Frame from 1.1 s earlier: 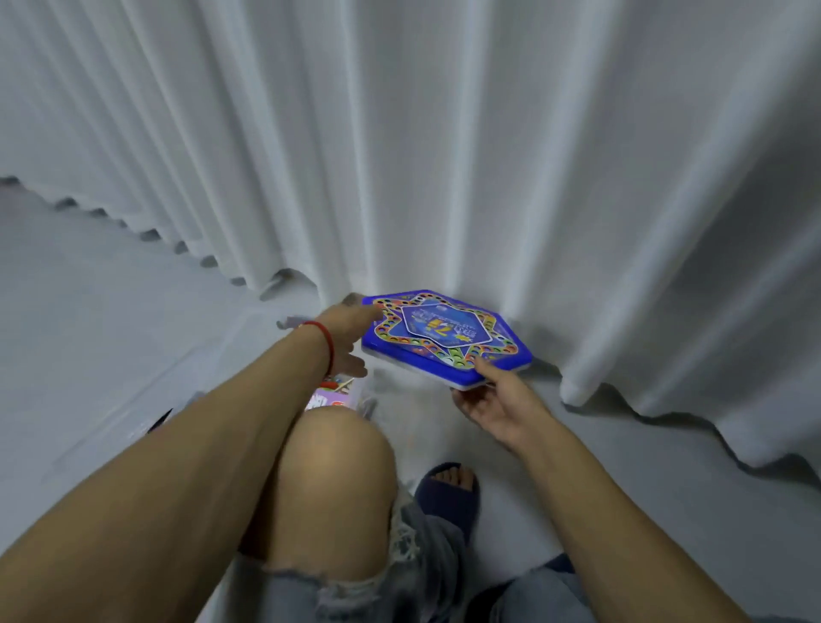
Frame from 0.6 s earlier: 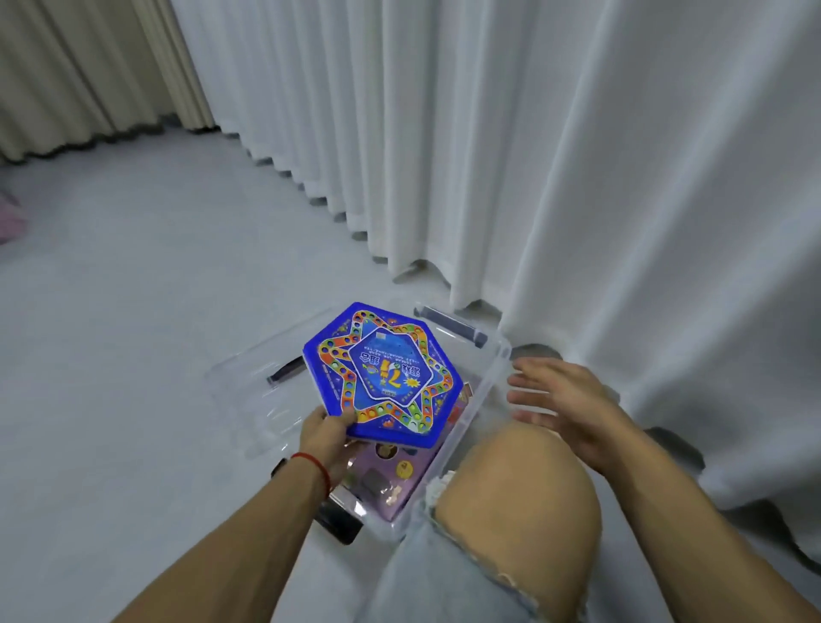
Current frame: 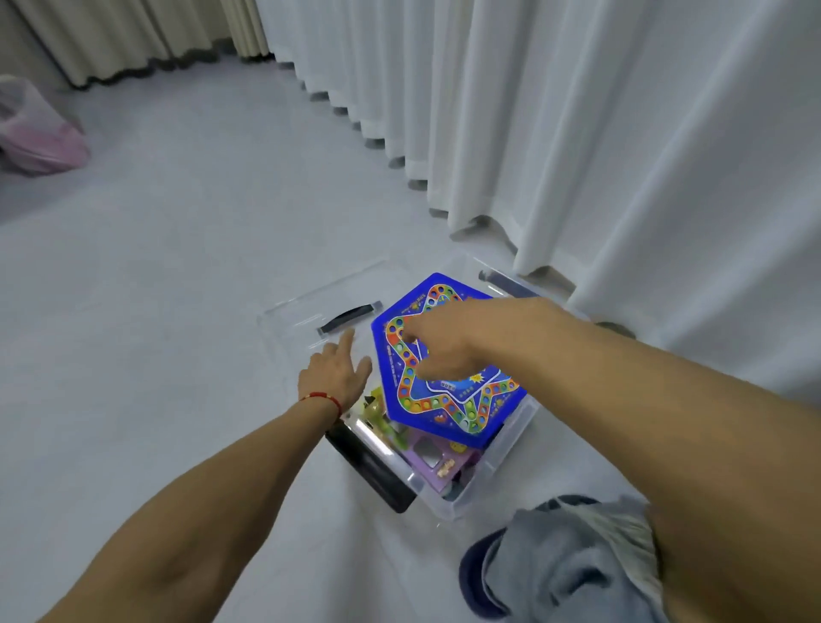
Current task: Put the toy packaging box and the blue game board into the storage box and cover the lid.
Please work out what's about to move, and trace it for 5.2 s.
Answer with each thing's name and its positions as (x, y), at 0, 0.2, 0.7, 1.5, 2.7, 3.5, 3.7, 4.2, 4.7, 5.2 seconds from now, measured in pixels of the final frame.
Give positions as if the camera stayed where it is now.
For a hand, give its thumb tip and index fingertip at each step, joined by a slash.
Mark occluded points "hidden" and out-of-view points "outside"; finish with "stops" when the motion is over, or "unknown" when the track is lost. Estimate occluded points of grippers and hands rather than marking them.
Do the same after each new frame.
blue hexagonal game board: (452, 360) (454, 357) (500, 321) (504, 328) (506, 324) (494, 342) (483, 344) (481, 341) (482, 352) (480, 354)
clear plastic lid with black handle: (349, 321) (349, 321) (349, 321) (353, 316) (519, 303) (508, 329) (496, 332) (494, 327) (493, 342) (489, 345)
clear plastic storage box with black latches: (449, 398) (449, 398) (449, 398) (449, 398) (449, 398) (507, 357) (490, 359) (491, 350) (488, 362) (483, 365)
left hand: (366, 354)/(348, 332) (366, 338)/(354, 327) (414, 304)/(404, 299) (352, 330)/(347, 320) (520, 293)/(508, 280) (484, 335)/(490, 316) (482, 335)/(482, 317) (508, 340)/(503, 302) (481, 346)/(492, 316) (385, 322)/(356, 352)
right hand: (420, 364)/(409, 337) (456, 383)/(429, 330) (413, 293)/(416, 268) (421, 285)/(422, 285) (603, 329)/(620, 312) (566, 384)/(574, 376) (625, 304)/(630, 303) (575, 286)/(600, 306) (594, 334)/(612, 348) (598, 331)/(615, 349)

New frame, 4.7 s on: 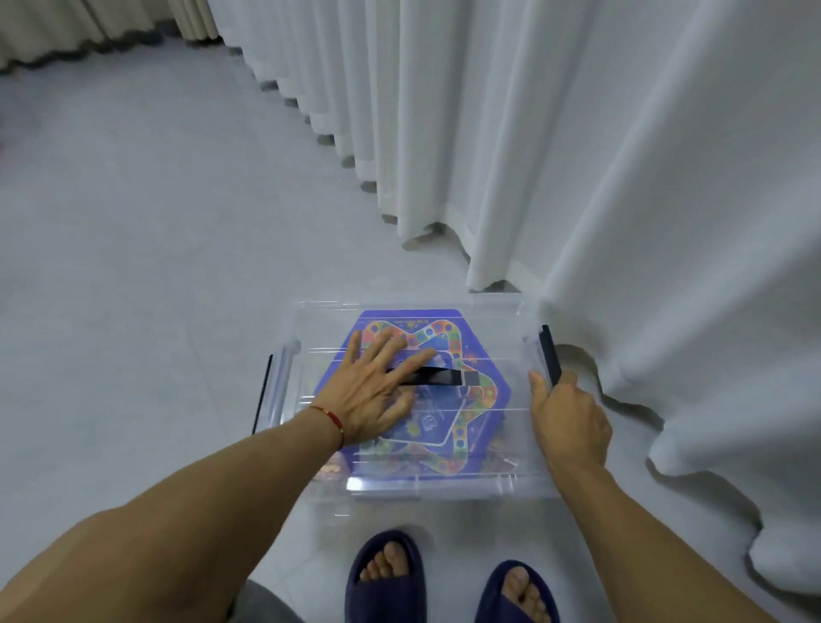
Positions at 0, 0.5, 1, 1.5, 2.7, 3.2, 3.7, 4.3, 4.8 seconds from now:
blue hexagonal game board: (413, 392) (411, 395) (418, 383) (425, 362) hidden outside outside outside outside
clear plastic lid with black handle: (416, 389) (412, 392) (419, 378) (429, 355) hidden outside outside outside outside
clear plastic storage box with black latches: (416, 409) (413, 408) (422, 396) (431, 386) hidden outside outside outside outside
left hand: (406, 390)/(421, 352) (295, 361)/(263, 396) (294, 349)/(269, 373) (302, 338)/(282, 341) unknown
right hand: (536, 373)/(558, 387) (540, 371)/(560, 389) (539, 358)/(560, 365) (538, 347)/(547, 325) unknown

